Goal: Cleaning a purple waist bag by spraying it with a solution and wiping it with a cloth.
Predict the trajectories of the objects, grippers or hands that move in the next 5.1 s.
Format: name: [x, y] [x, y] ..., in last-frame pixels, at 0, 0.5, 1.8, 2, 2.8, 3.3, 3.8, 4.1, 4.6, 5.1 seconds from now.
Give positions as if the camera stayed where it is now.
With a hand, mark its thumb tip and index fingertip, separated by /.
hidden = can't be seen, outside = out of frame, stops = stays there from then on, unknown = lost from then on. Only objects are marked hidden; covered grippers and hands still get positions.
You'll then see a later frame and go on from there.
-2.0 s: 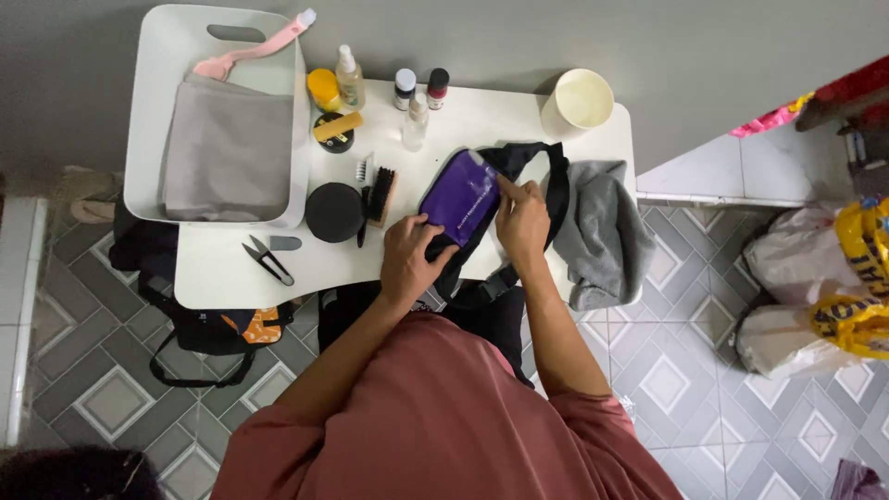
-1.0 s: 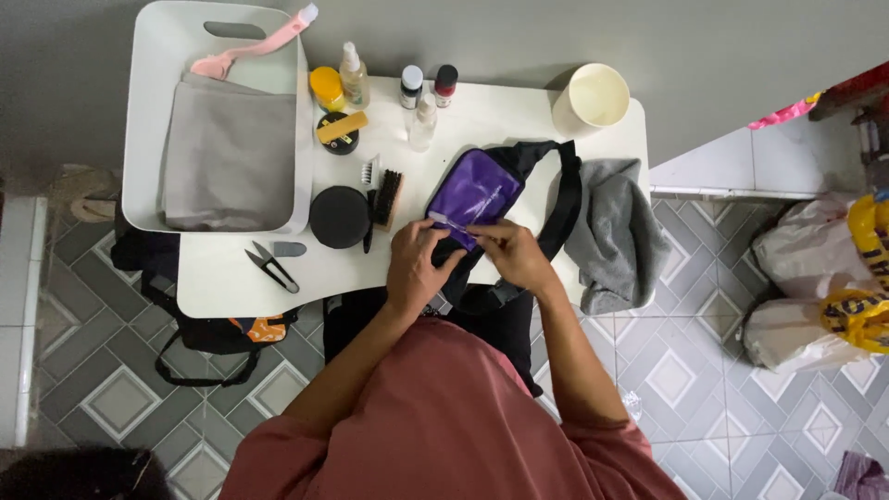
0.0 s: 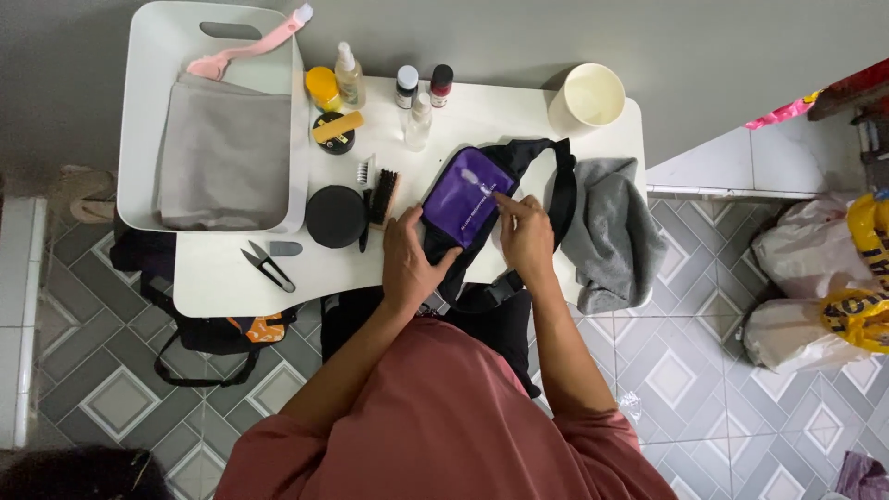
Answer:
small white toothbrush: [490, 192] [464, 217] [506, 227] [497, 248] [501, 244] [526, 212] [503, 232] [503, 226] [516, 212] [522, 205]
left hand: [459, 247]/[423, 207] [459, 249]/[424, 209] [460, 248]/[433, 214] [460, 248]/[437, 218] stops
right hand: [497, 215]/[483, 206] [484, 227]/[471, 220] [512, 250]/[505, 252] [512, 261]/[499, 254] [520, 256]/[507, 245] [540, 233]/[528, 222] [522, 242]/[510, 233] [525, 238]/[512, 231] [530, 228]/[518, 225] [529, 226]/[517, 226]

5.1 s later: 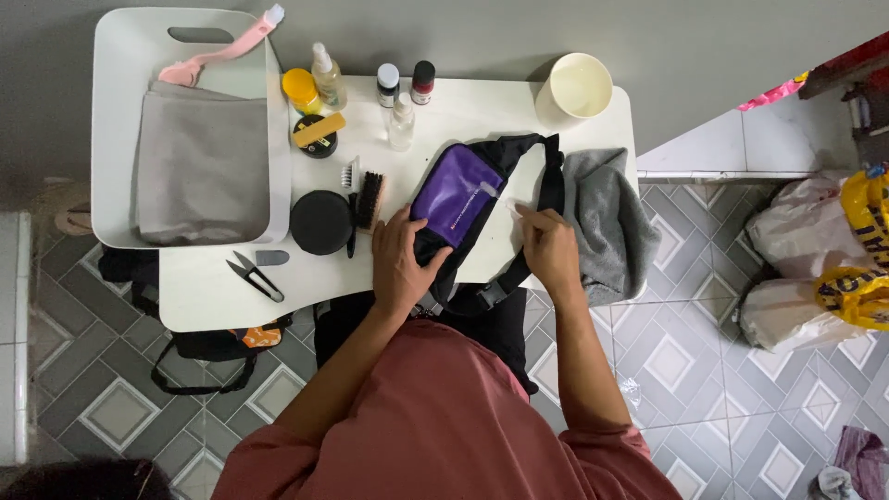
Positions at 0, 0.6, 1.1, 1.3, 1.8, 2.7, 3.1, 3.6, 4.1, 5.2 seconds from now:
small white toothbrush: [511, 203] [493, 221] [477, 232] [496, 201] [474, 231] [465, 233] [487, 207] [463, 227] [472, 215] [576, 119]
right hand: [519, 224]/[507, 225] [504, 238]/[489, 228] [495, 240]/[482, 235] [504, 227]/[493, 222] [486, 243]/[473, 238] [483, 246]/[470, 239] [495, 229]/[487, 220] [481, 235]/[472, 227] [481, 222]/[471, 214] [577, 138]/[575, 131]

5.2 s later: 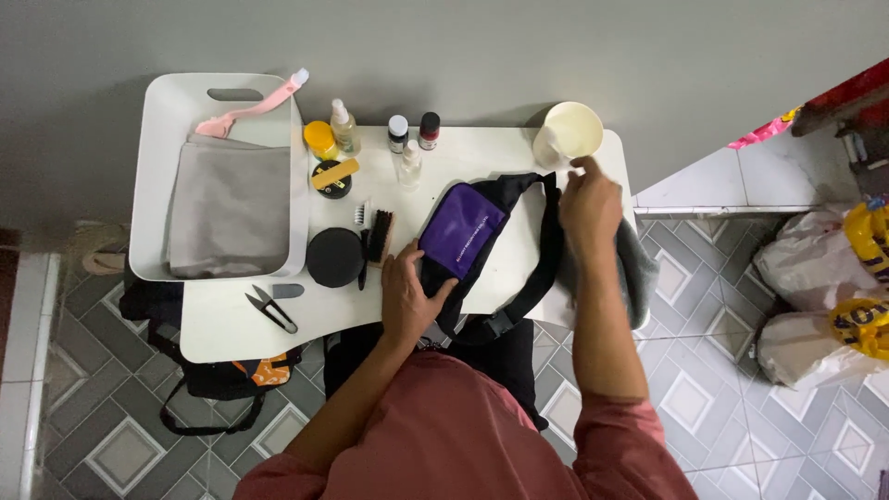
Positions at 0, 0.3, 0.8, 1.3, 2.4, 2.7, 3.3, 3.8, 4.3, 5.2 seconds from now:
small white toothbrush: [569, 160] [587, 143] [591, 152] [480, 230] [459, 247] [452, 249] [460, 233] [463, 243] [480, 208] [488, 209]
right hand: [572, 177]/[569, 171] [588, 155]/[584, 154] [599, 167]/[595, 159] [490, 249]/[480, 241] [478, 251]/[463, 243] [473, 249]/[459, 244] [479, 241]/[466, 230] [479, 253]/[467, 242] [491, 231]/[479, 224] [497, 233]/[485, 225]

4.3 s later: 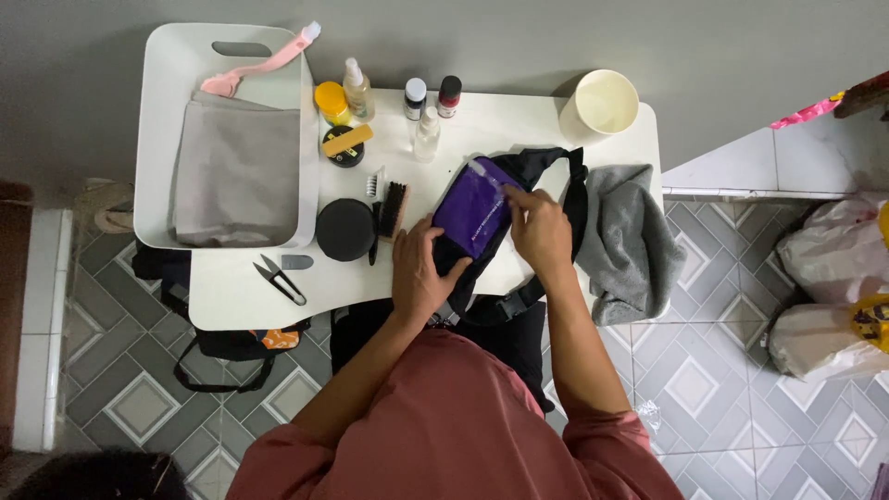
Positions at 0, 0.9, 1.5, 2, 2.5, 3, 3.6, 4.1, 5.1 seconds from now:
small white toothbrush: [500, 185] [509, 186] [508, 200] [494, 211] [473, 231] [486, 228] [497, 225] [521, 213] [503, 253]
left hand: [471, 260]/[442, 231] [471, 259]/[442, 230] [470, 259]/[442, 230] [470, 259]/[433, 221] [471, 259]/[428, 220] [469, 260]/[429, 220] [468, 259]/[430, 221] [469, 260]/[435, 225] [470, 260]/[443, 233]
right hand: [510, 209]/[498, 201] [516, 212]/[504, 203] [518, 220]/[508, 208] [502, 235]/[491, 228] [494, 238]/[479, 229] [502, 244]/[489, 239] [511, 245]/[501, 246] [528, 243]/[515, 235] [529, 263]/[511, 253]

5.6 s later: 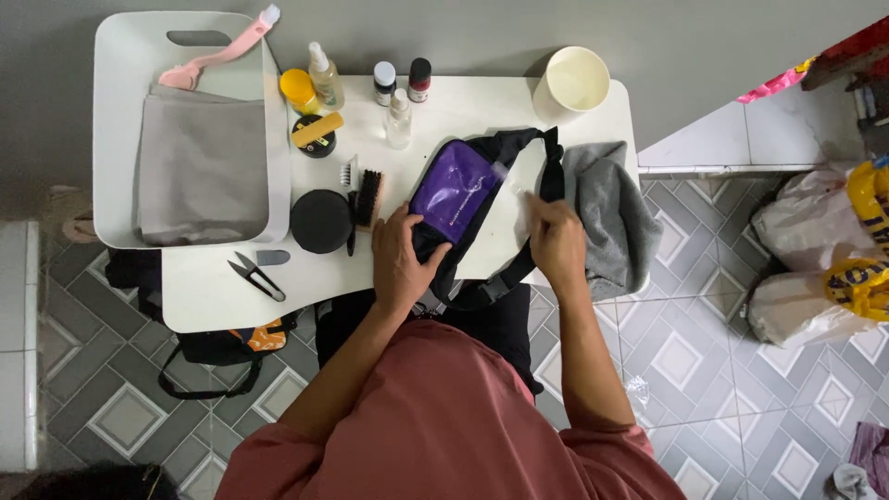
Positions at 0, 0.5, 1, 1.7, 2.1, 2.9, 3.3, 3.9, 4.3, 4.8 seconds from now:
small white toothbrush: [521, 190] [513, 193] [502, 214] [510, 212] [495, 236] [501, 230] [487, 252] [495, 235] [517, 204] [592, 105]
right hand: [534, 222]/[518, 210] [523, 220]/[509, 212] [520, 227]/[505, 220] [529, 233]/[515, 224] [516, 248]/[504, 241] [515, 254]/[504, 246] [499, 266]/[490, 258] [514, 247]/[503, 240] [535, 225]/[526, 214] [612, 128]/[605, 112]

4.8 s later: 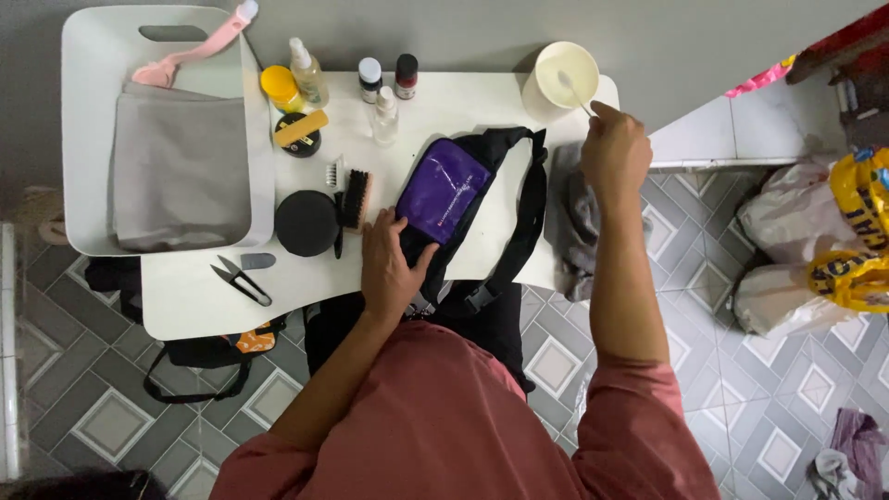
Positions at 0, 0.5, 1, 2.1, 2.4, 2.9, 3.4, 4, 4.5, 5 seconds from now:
small white toothbrush: [579, 100] [587, 94] [515, 160] [465, 172] [467, 173] [450, 198] [447, 224] [478, 226] [520, 166] [528, 121]
purple and black waist bag: [444, 193] [442, 190] [445, 192] [441, 193] [445, 194] [443, 196] [443, 194] [442, 194] [443, 193] [425, 201]
left hand: [438, 245]/[405, 218] [438, 243]/[404, 217] [436, 244]/[392, 209] [432, 244]/[394, 211] [431, 243]/[395, 211] [432, 245]/[391, 211] [431, 245]/[391, 209] [432, 244]/[393, 210] [432, 244]/[400, 210] [483, 314]/[468, 280]
right hand: [599, 124]/[592, 107] [603, 111]/[593, 101] [538, 182]/[531, 180] [475, 198]/[461, 194] [479, 197]/[465, 191] [466, 215]/[448, 204] [473, 236]/[458, 231] [495, 246]/[480, 241] [538, 200]/[527, 185] [558, 137]/[546, 123]

